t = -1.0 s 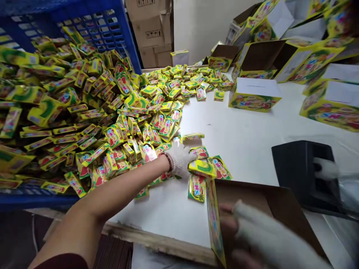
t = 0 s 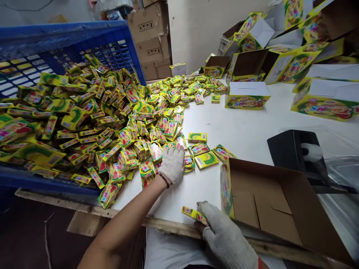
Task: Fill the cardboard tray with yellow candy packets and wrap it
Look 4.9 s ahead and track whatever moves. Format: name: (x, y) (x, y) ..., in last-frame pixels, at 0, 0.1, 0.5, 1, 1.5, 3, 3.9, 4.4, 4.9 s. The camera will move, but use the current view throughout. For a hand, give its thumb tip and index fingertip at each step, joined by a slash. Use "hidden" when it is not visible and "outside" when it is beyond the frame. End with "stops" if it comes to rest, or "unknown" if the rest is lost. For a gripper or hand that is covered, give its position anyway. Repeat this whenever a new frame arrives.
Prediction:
stack of yellow candy packets: (195, 215) (194, 218) (185, 207) (202, 198) (192, 207) (194, 196) (184, 196) (182, 197) (183, 201)
left hand: (184, 160)/(183, 152) (184, 163)/(184, 155) (187, 174)/(188, 171) (192, 194)/(193, 166) (177, 177)/(170, 176) (174, 200)/(181, 198) (178, 188)/(175, 174) (177, 184)/(174, 173) (175, 183)/(176, 177)
right hand: (201, 222)/(195, 217) (207, 229)/(195, 219) (199, 214)/(185, 204) (199, 192)/(198, 187) (206, 218)/(189, 193) (192, 184)/(189, 183) (183, 209)/(193, 178) (190, 211)/(187, 181) (185, 211)/(177, 182)

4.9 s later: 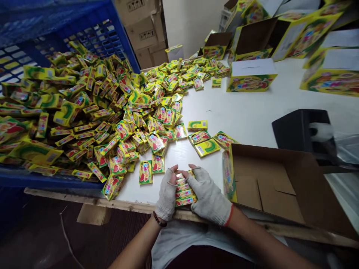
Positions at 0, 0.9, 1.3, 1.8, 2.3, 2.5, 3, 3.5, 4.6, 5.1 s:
stack of yellow candy packets: (185, 188) (244, 199) (246, 194) stops
yellow candy packet: (207, 147) (207, 147) (209, 145) (210, 145) (194, 143) (212, 139) (274, 207) (276, 208) hidden hidden
stack of yellow candy packets: hidden hidden hidden hidden hidden hidden hidden hidden (241, 113) (244, 121)
left hand: (175, 172)/(177, 166) (230, 185)/(224, 168) (202, 151)/(203, 144) (206, 145)/(204, 143) (189, 143)/(189, 146) (209, 141)/(206, 141) (282, 219)/(275, 191) (292, 223)/(279, 192) (232, 127)/(232, 112) (234, 130)/(227, 118)
right hand: (187, 198)/(178, 171) (244, 197)/(238, 192) (251, 187)/(235, 168) (247, 158)/(243, 163) (259, 151)/(250, 152) (249, 150)/(240, 147) (265, 182)/(287, 186) (237, 188)/(239, 186) (237, 114)/(231, 112) (245, 114)/(235, 120)

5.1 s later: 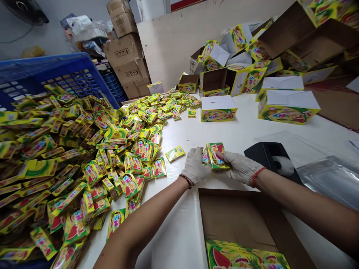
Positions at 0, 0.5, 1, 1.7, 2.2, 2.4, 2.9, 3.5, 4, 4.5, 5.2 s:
stack of yellow candy packets: (216, 156) (198, 164) (199, 173) (193, 176) (195, 171) (197, 169) (197, 171) (197, 160) (225, 230) (222, 241) hidden
left hand: (209, 164)/(202, 152) (191, 161)/(188, 161) unknown
right hand: (215, 150)/(208, 155) (208, 168)/(200, 167) (206, 177)/(192, 167) (197, 183)/(188, 169) (205, 180)/(188, 158) (206, 179)/(189, 152) (206, 177)/(190, 156) (199, 173)/(196, 151) (217, 240)/(220, 230) (213, 252)/(203, 242) (218, 202)/(202, 180)

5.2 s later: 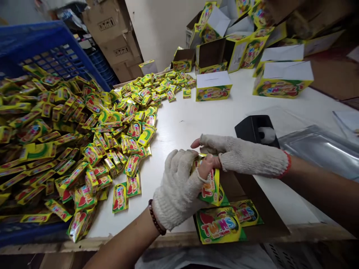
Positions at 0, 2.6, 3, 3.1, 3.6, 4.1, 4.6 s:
stack of yellow candy packets: hidden (159, 153) (161, 150) (161, 148) (174, 151) (163, 162) (167, 132)
left hand: (211, 189)/(209, 152) (161, 170)/(150, 155) (140, 160)/(138, 154) (150, 156)/(142, 153) (152, 155)/(138, 148) (154, 153)/(155, 148) (156, 135)/(157, 134)
right hand: (202, 162)/(191, 149) (151, 166)/(155, 161) unknown

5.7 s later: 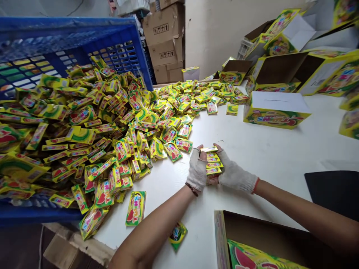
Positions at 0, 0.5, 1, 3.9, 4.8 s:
stack of yellow candy packets: (211, 162) (213, 163) (295, 260) (249, 228) (249, 228)
small bunch of yellow candy packets: hidden hidden hidden (194, 210) outside
left hand: (199, 147)/(201, 146) (195, 148)/(213, 148) outside (204, 225)/(193, 196) outside/(306, 241)
right hand: (208, 180)/(205, 148) (216, 187)/(210, 147) outside/(261, 216) (283, 224)/(272, 237) (334, 249)/(323, 258)

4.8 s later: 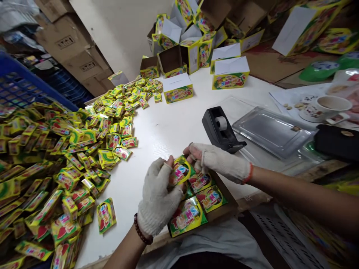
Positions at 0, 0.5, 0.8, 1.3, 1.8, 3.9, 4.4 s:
small bunch of yellow candy packets: (179, 172) (190, 164) hidden hidden hidden hidden hidden
yellow candy packet: (106, 215) (106, 215) (106, 215) (106, 215) (106, 215) (139, 184) hidden
left hand: (178, 181)/(173, 158) (178, 173)/(173, 158) (190, 193)/(176, 172) (186, 194)/(176, 172) (185, 197)/(175, 173) (139, 203)/(121, 185) (190, 231)/(182, 196)
right hand: (183, 154)/(186, 160) (203, 158)/(197, 159) unknown

